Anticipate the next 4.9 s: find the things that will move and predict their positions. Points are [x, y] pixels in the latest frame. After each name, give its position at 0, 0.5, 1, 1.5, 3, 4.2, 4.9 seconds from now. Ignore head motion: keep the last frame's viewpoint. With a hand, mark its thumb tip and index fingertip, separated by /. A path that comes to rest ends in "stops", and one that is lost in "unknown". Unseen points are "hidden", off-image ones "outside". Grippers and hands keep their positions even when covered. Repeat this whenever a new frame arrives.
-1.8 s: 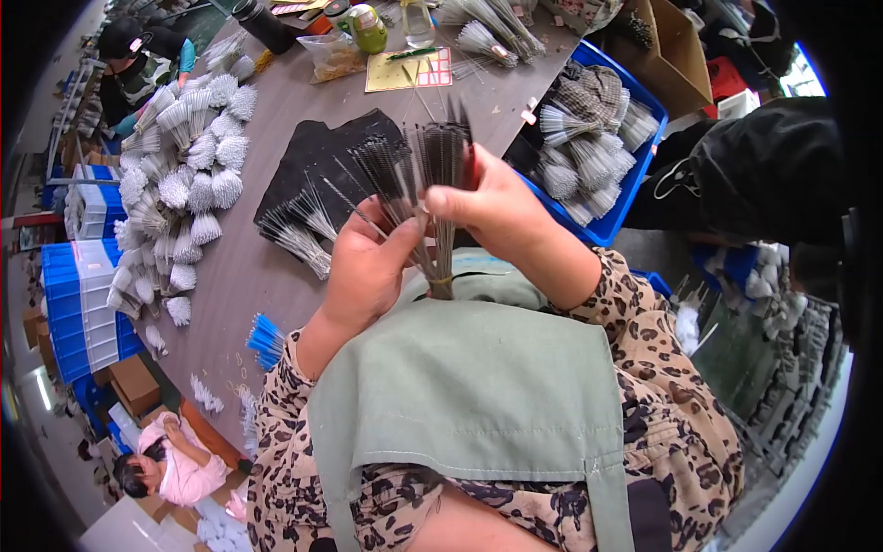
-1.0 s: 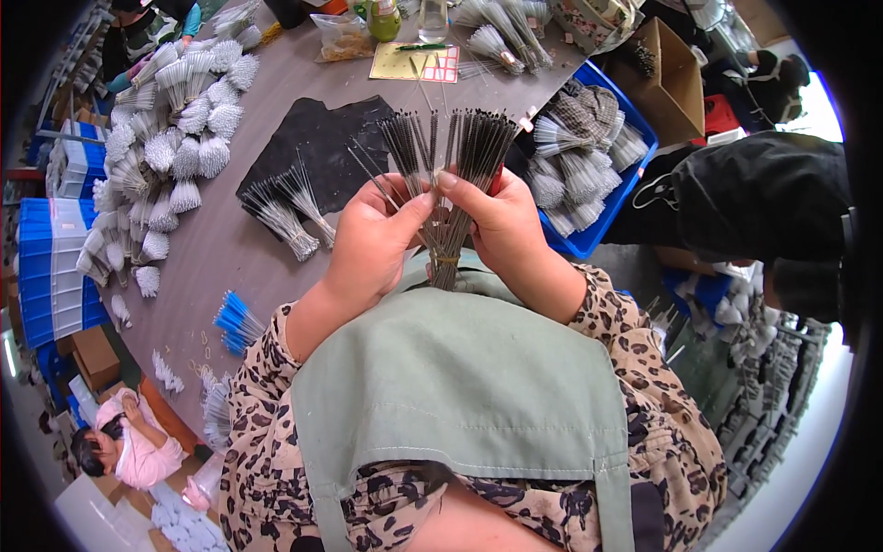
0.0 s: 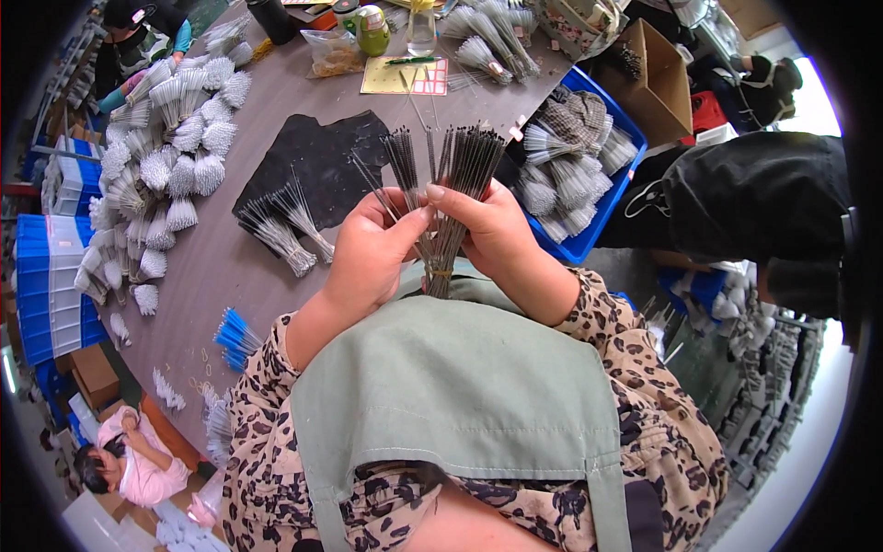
bundle of thin black wire brushes: [444, 204] [446, 202] [446, 204] [442, 203] [427, 189] [408, 205] [420, 215]
left hand: [421, 206]/[420, 200] [420, 206]/[417, 200] [430, 208]/[419, 207] [420, 207]/[421, 200] [402, 193]/[403, 186] [389, 213]/[385, 199] [399, 221]/[397, 206]
right hand: [436, 190]/[434, 185] [438, 191]/[432, 185] [435, 192]/[431, 189] [427, 190]/[424, 187] [419, 174]/[414, 173] [416, 137]/[420, 133] [436, 150]/[439, 146]

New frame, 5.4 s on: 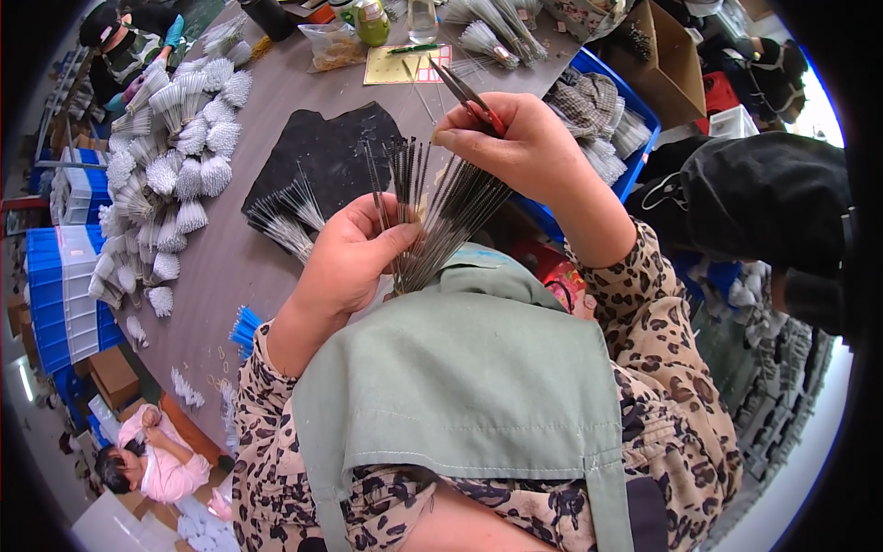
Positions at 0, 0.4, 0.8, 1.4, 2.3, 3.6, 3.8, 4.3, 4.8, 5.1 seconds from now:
bundle of thin black wire brushes: [435, 221] [439, 218] [441, 220] [442, 220] [443, 218] [463, 219] [472, 226] [373, 271] [291, 339] [288, 340]
red-handled thread snips: [470, 101] [498, 68] [468, 92] [469, 96] [467, 106] [453, 109] [412, 150] [310, 191] [331, 216] [316, 230]
left hand: [414, 226]/[411, 208] [417, 223]/[418, 211] [412, 217]/[416, 207] [406, 210]/[411, 201] [404, 207]/[406, 196] [410, 224]/[412, 205] [433, 282]/[424, 238] [320, 291]/[322, 280] [266, 319]/[240, 321] [285, 253]/[266, 263]
right hand: [448, 139]/[449, 139] [455, 99]/[460, 111] [438, 150]/[440, 137] [437, 149]/[446, 130] [445, 159]/[449, 142] [433, 156]/[414, 134] [399, 164]/[391, 170] [304, 198]/[312, 213] [324, 233]/[331, 232] [311, 246]/[319, 234]

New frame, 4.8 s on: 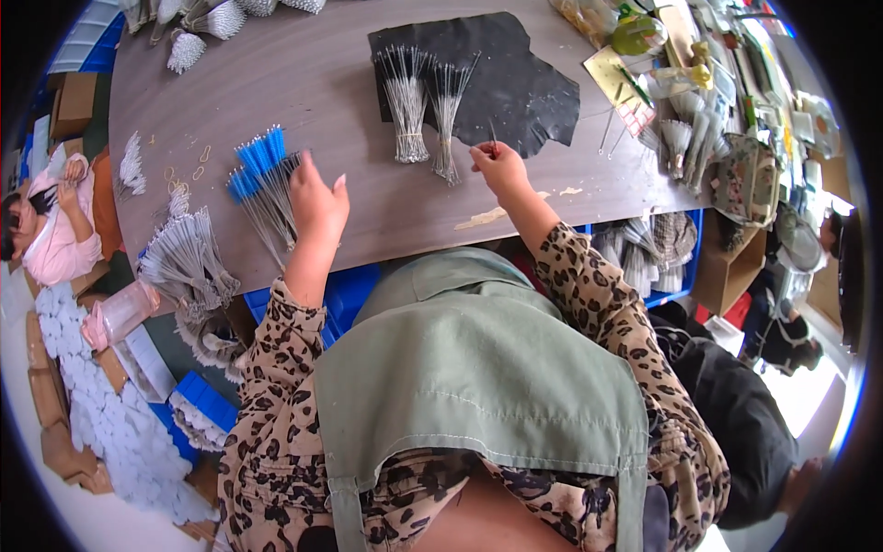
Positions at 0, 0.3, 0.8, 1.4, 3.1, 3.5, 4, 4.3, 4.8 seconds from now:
thick bundle of black-bristled brushes: [406, 105] [399, 105] [370, 99] [327, 76] [446, 179] [383, 151] [412, 128] stops
flared bundle of black-bristled brushes: [446, 113] [442, 114] [485, 115] [487, 110] [540, 132] [489, 112] [522, 141] [580, 180] [616, 206]
red-handled thread snips: [493, 144] [462, 138] [502, 137] [501, 152] [563, 176] [507, 129] [553, 167] [628, 211] [679, 227]
left hand: [335, 175]/[301, 153] [411, 127]/[373, 115] [386, 124]/[405, 111] [322, 134]/[428, 73] [497, 216]/[489, 188] [421, 162]/[395, 153] [511, 162]/[498, 138] [585, 205]/[585, 185] [610, 230]/[613, 201]
right hand: [473, 150]/[475, 155] [446, 146]/[457, 143] [484, 145]/[500, 141] [474, 159]/[476, 160] [534, 178]/[528, 182] [484, 133]/[501, 131] [511, 180]/[517, 172] [591, 215]/[582, 206] [654, 220]/[645, 215]

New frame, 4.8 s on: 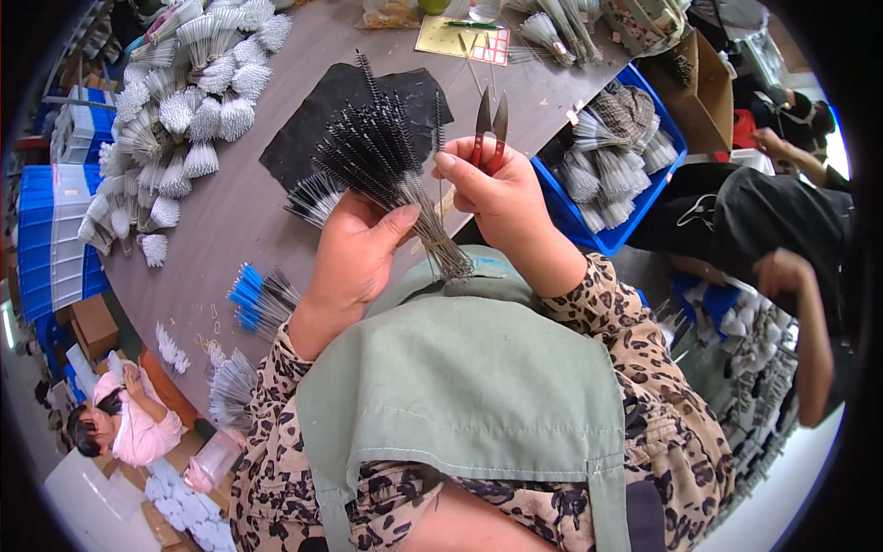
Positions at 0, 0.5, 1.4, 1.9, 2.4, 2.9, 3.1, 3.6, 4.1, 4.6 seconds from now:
flared bundle of black-bristled brushes: [397, 182] [399, 200] [294, 188] [302, 177] [265, 201] [260, 213] [272, 188] [278, 179] [279, 171] [301, 184]
red-handled thread snips: [490, 134] [493, 151] [424, 216] [424, 189] [473, 179] [485, 215] [460, 198] [420, 196] [421, 165] [426, 149]
small red and white label: hidden hidden hidden [396, 220] [402, 202] [411, 208] [397, 214] [387, 234] [393, 211] [398, 182]
left hand: [408, 206]/[401, 176] [406, 222]/[402, 188] [288, 164]/[322, 134] [321, 163]/[330, 134] [295, 209]/[296, 155] [291, 228]/[293, 168] [267, 163]/[287, 132] [286, 158]/[310, 136] [291, 154]/[307, 134] [351, 170]/[355, 155]
right hand: [443, 158]/[442, 159] [447, 178]/[443, 174] [394, 253]/[402, 250] [406, 216]/[417, 219] [422, 214]/[419, 204] [437, 220]/[446, 215] [424, 217]/[423, 196] [390, 237]/[393, 221] [391, 201]/[396, 206] [399, 170]/[404, 183]

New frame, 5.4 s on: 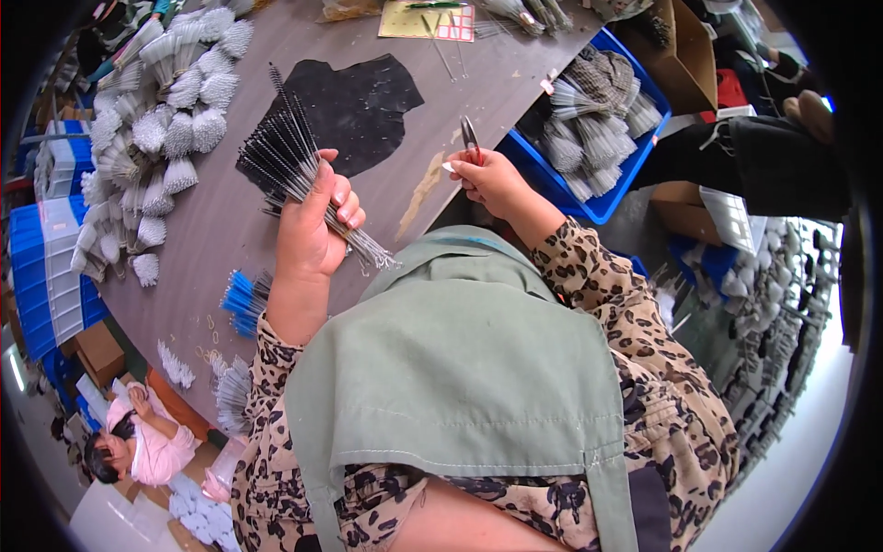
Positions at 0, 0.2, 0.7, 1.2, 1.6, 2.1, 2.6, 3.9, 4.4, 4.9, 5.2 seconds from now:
flared bundle of black-bristled brushes: [306, 182] [318, 185] [361, 165] [380, 187] [375, 167] [441, 127] [443, 130] [426, 112] [450, 112] [452, 111] [460, 109]
red-handled thread snips: [470, 142] [504, 149] [439, 112] [258, 51] [460, 102] [506, 78] hidden [553, 57] [550, 62] [548, 61] [555, 52]
small red and white label: [448, 167] [487, 173] hidden hidden hidden hidden hidden hidden hidden hidden hidden
left hand: [321, 165]/[333, 155] [332, 167]/[348, 161] [384, 148]/[410, 141] [421, 194]/[416, 175] [406, 182]/[391, 155] [434, 149]/[431, 127] [438, 140]/[445, 114] [445, 134]/[426, 114] [430, 132]/[427, 113] [425, 126]/[431, 88] [448, 131]/[442, 105]
right hand: [449, 163]/[449, 165] [486, 170]/[486, 169] [487, 5]/[453, 19] [245, 61]/[273, 40] [434, 213]/[381, 111] [492, 151]/[450, 83] unknown

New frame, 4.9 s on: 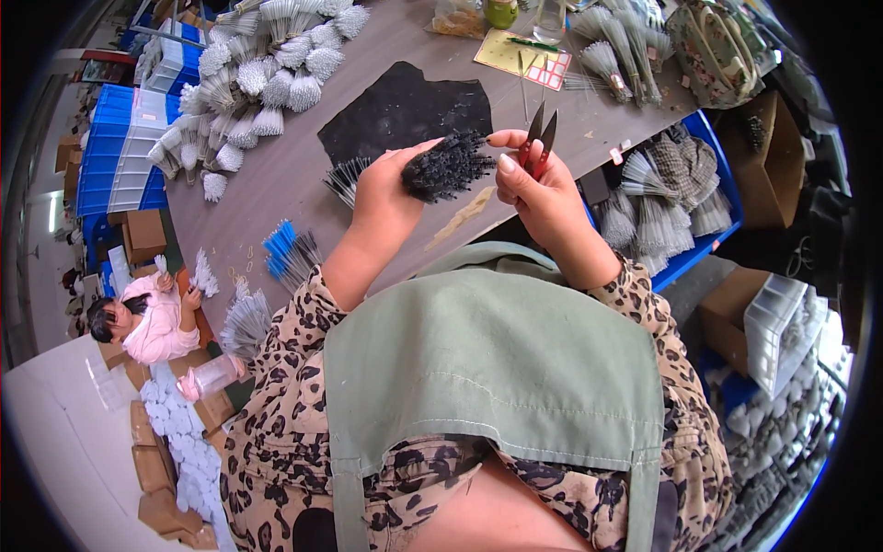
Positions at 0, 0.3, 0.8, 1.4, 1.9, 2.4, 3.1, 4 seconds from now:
flared bundle of black-bristled brushes: [444, 168] [449, 169] [486, 167] [487, 183] [475, 187] [473, 193] [475, 193] [466, 186]
red-handled thread snips: [538, 142] [541, 136] [545, 138] [576, 169] [569, 173] [563, 188] [561, 186] [552, 169]
left hand: [427, 174]/[440, 144] [445, 182]/[448, 160] [517, 188]/[521, 164] [512, 201]/[519, 183] [496, 195]/[505, 183] [499, 213]/[514, 194] [492, 209]/[509, 191] [483, 208]/[489, 195]
right hand: [500, 161]/[490, 141] [507, 158]/[490, 131] [504, 164]/[505, 141] [526, 180]/[532, 177] [518, 190]/[533, 190] [512, 199]/[513, 188] [507, 191]/[505, 190] [556, 174]/[523, 179]

